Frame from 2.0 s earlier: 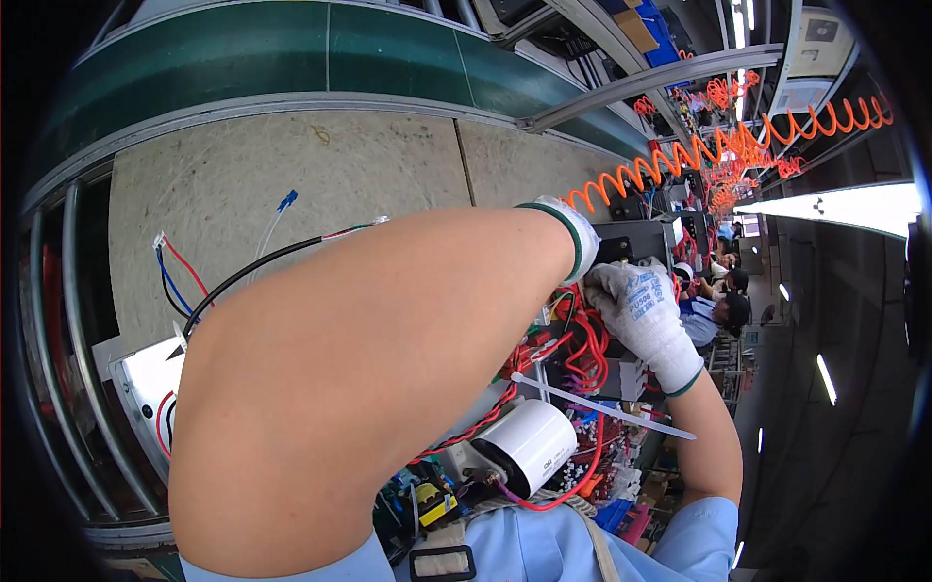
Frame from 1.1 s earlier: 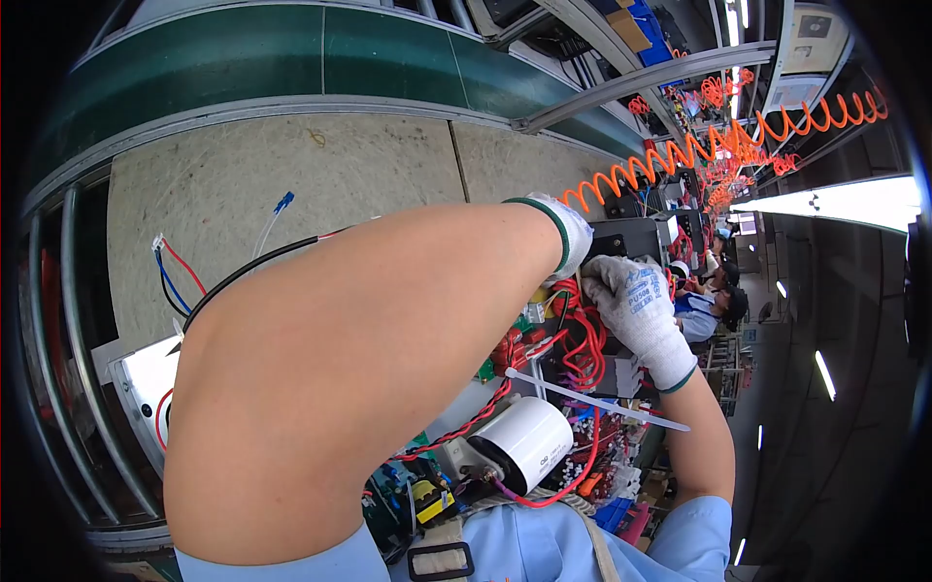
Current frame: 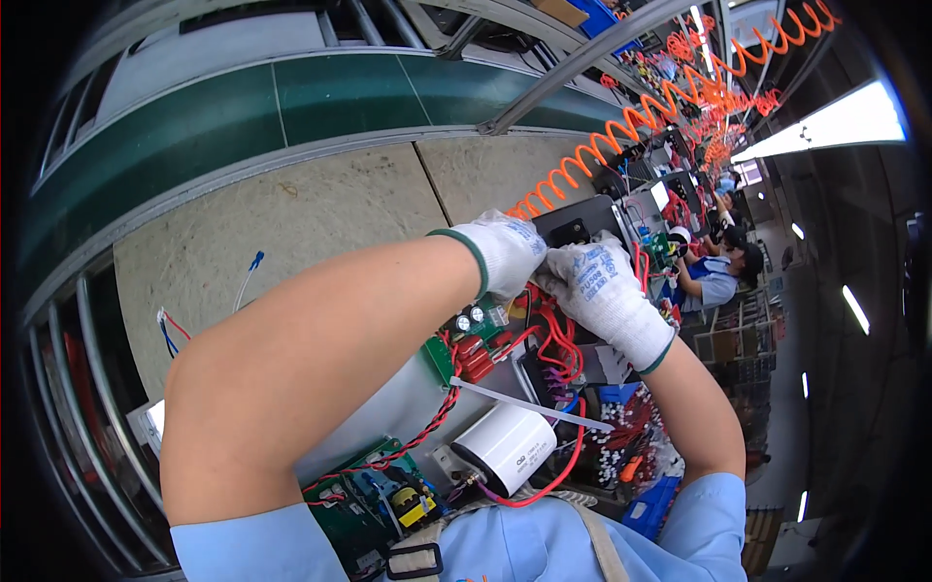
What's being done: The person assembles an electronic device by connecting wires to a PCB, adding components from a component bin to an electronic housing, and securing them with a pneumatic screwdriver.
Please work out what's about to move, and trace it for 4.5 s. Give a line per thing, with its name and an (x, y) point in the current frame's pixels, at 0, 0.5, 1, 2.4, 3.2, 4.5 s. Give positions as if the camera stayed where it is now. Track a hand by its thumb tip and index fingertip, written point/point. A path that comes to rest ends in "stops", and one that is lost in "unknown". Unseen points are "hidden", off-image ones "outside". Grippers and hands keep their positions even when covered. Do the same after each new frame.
red wire toroidal coil: (536, 295) (502, 296) (477, 292) (466, 249) hidden (479, 297)
yellow plate with screw: hidden (508, 281) (492, 274) (568, 276) hidden (599, 224)
left hand: (491, 301)/(517, 264) (482, 315)/(502, 260) (468, 307)/(494, 253) (478, 265)/(465, 233) (448, 272)/(450, 263) (450, 323)/(497, 278)
right hand: (545, 279)/(550, 274) (522, 286)/(531, 282) (528, 308)/(525, 299) (577, 274)/(587, 222) (528, 278)/(537, 272) (619, 236)/(593, 210)

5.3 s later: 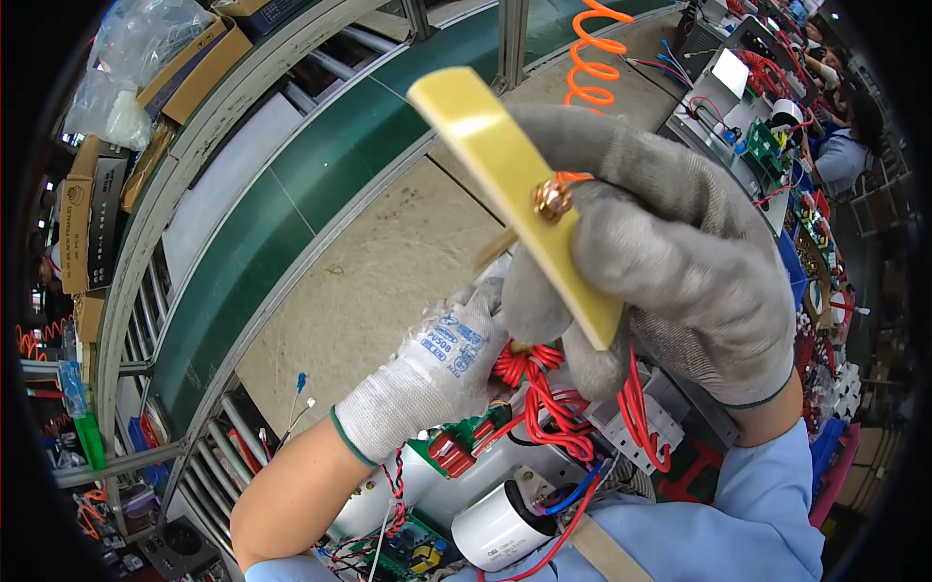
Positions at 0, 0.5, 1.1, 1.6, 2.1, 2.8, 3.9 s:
red wire toroidal coil: (524, 359) hidden hidden (546, 352) (554, 323) (531, 335) hidden
yellow plate with screw: (517, 204) (465, 274) (473, 266) (536, 359) (553, 312) (527, 327) (477, 310)
left hand: (508, 388)/(535, 305) (514, 402)/(520, 318) (518, 406)/(540, 338) (534, 366)/(554, 300) (529, 360)/(545, 285) (513, 358)/(546, 288) (472, 332)/(505, 269)
right hand: (601, 233)/(495, 153) (521, 307)/(473, 239) (500, 342)/(466, 268) (564, 373)/(555, 349) (568, 328)/(571, 309) (537, 337)/(527, 315) (497, 330)/(496, 303)

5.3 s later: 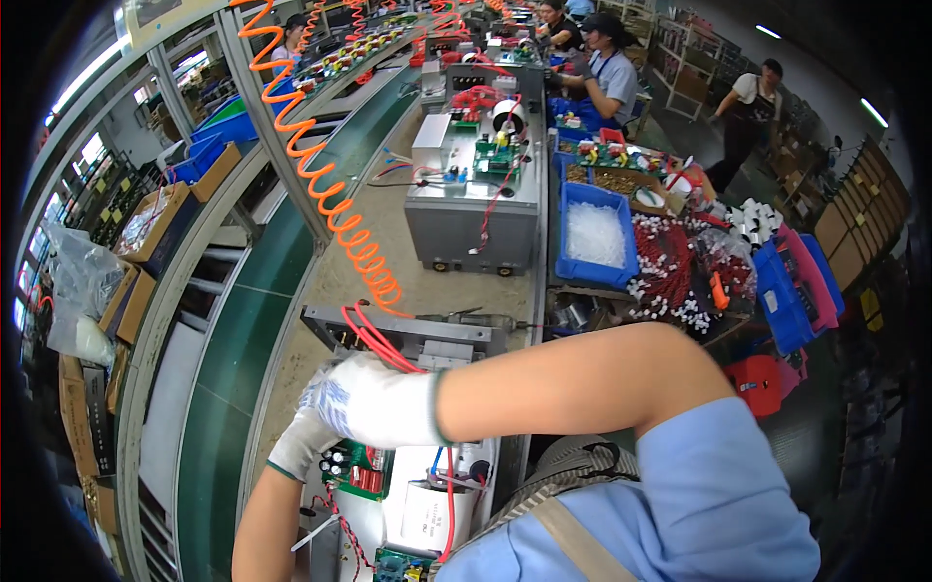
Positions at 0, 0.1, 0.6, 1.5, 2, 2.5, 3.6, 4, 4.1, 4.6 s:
red wire toroidal coil: hidden hidden (348, 436) (403, 384) (417, 381) (410, 382) (410, 386) (410, 391) (409, 389) (419, 387)
yellow plate with screw: hidden hidden (348, 426) (407, 375) (421, 371) (410, 371) (410, 376) (409, 380) (410, 378) (419, 380)
pneumatic screwdriver: (481, 320) (481, 320) (447, 342) (602, 142) (463, 174) (367, 207) (374, 194) (366, 208) (359, 212) (343, 249)
left hand: (358, 422)/(358, 386) (362, 429)/(361, 388) (354, 466)/(344, 406) (401, 414)/(394, 354) (417, 411)/(411, 350) (409, 411)/(403, 353) (406, 416)/(402, 358) (405, 416)/(401, 365) (406, 414)/(402, 365) (416, 417)/(413, 360)
right hand: (361, 417)/(343, 406) (366, 417)/(339, 399) (475, 353)/(472, 322) (628, 53)/(529, 21) unknown

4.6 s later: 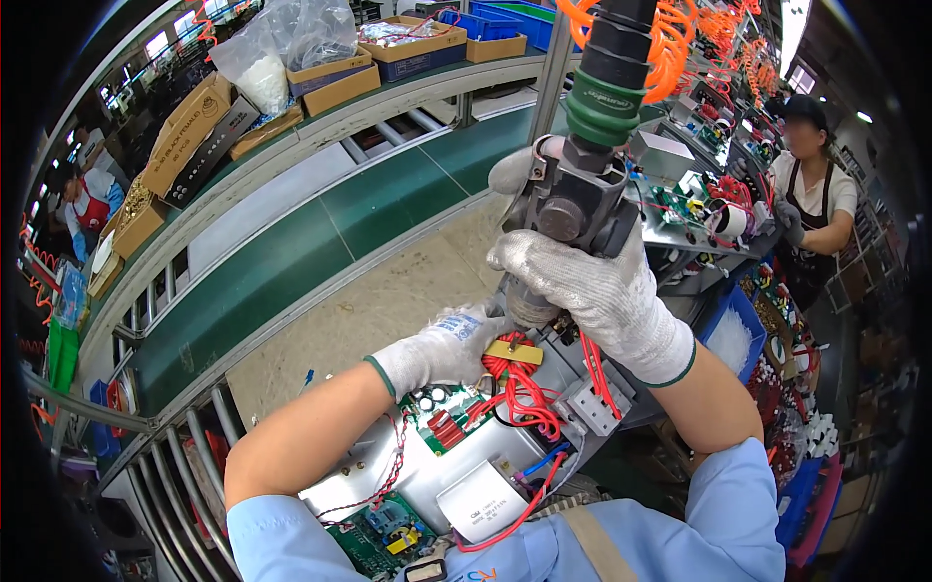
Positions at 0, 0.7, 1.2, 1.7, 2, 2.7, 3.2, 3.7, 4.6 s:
grey metal electronic housing: (463, 448) (463, 448) (463, 448) (463, 448) (463, 448) (463, 448) (193, 503) (218, 432) (335, 394)
red wire toroidal coil: (511, 358) (505, 373) (512, 361) (465, 345) (401, 319) (291, 358) stops
yellow plate with screw: (514, 352) (511, 370) (517, 358) (469, 346) (400, 319) (295, 352) (295, 352) (295, 352) hidden
pneumatic screwdriver: (571, 204) (562, 218) (572, 202) (792, 336) (692, 406) (599, 384) hidden hidden hidden
left hand: (483, 378)/(522, 331) (482, 397)/(517, 344) (487, 383)/(517, 329) (448, 373)/(472, 319) (383, 345)/(410, 294) (170, 523)/(158, 513) (173, 536)/(189, 523) (216, 540)/(227, 512) (341, 529)/(337, 513)
right hand: (506, 246)/(514, 151) (493, 261)/(498, 177) (499, 245)/(496, 164) (780, 334)/(755, 203) (672, 413)/(675, 377) (575, 381)/(579, 378) (474, 408)/(476, 363) (371, 243)/(396, 200) (476, 370)/(459, 355)

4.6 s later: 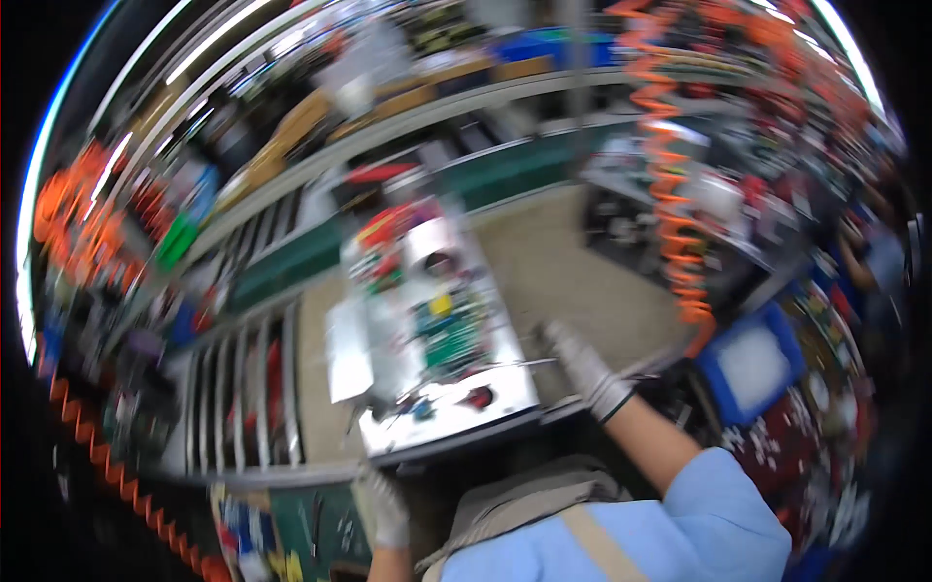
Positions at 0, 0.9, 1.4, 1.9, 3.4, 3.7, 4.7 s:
grey panel with green PCB: hidden hidden hidden outside hidden hidden (574, 569)
left hand: (382, 468)/(385, 453) (503, 451)/(516, 438) (581, 480)/(584, 463) (622, 506)/(614, 490) (557, 542)/(554, 538) outside (538, 520)/(561, 517)
right hand: (548, 344)/(538, 333) (726, 575)/(728, 567) unknown

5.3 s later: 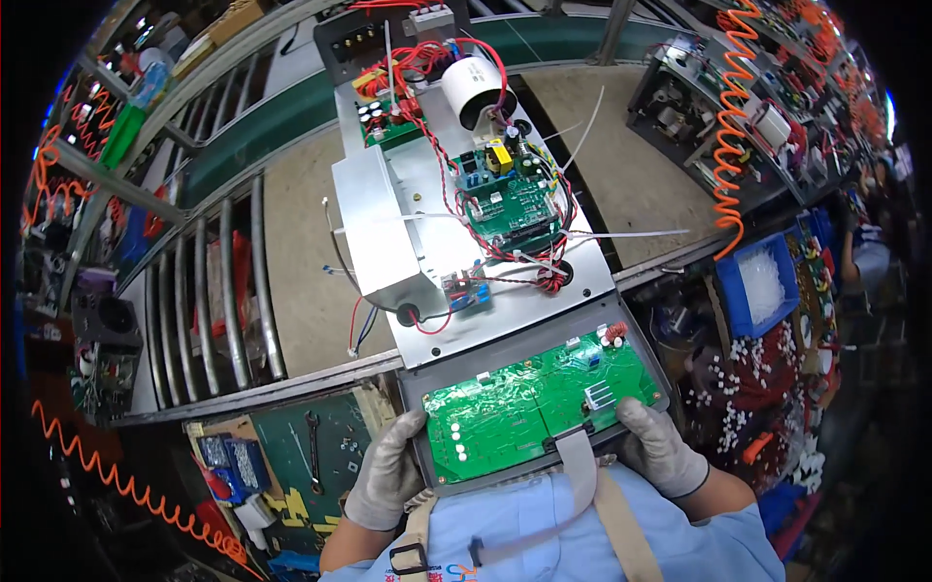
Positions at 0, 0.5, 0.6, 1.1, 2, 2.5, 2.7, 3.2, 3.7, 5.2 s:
grey panel with green PCB: (536, 404) (535, 401) (535, 401) (535, 401) (546, 406) (548, 404) (548, 403) (545, 403) (505, 400) (518, 388)
black cable with white connector: (338, 255) (338, 255) (344, 291) (481, 305) (479, 327) (485, 322) (484, 321) stops
red-black twisted wire with connector: hidden hidden hidden hidden hidden hidden hidden (571, 245) (571, 245) (588, 263)
left hand: (414, 415)/(443, 407) (330, 301)/(340, 305) (332, 276)/(345, 280) (487, 340)/(488, 314) (415, 424)/(421, 412) (422, 421)/(439, 394) (424, 419)/(438, 392) (411, 420)/(434, 394) (358, 407)/(384, 384) (377, 377)/(404, 362)
right hand: (628, 398)/(589, 389) (692, 226)/(668, 226) (637, 231)/(612, 219) (523, 343)/(497, 291) (581, 336)/(563, 333) (588, 340)/(573, 327) (588, 340)/(570, 326) (628, 319)/(598, 305) (622, 327)/(597, 297) (596, 304)/(578, 290)

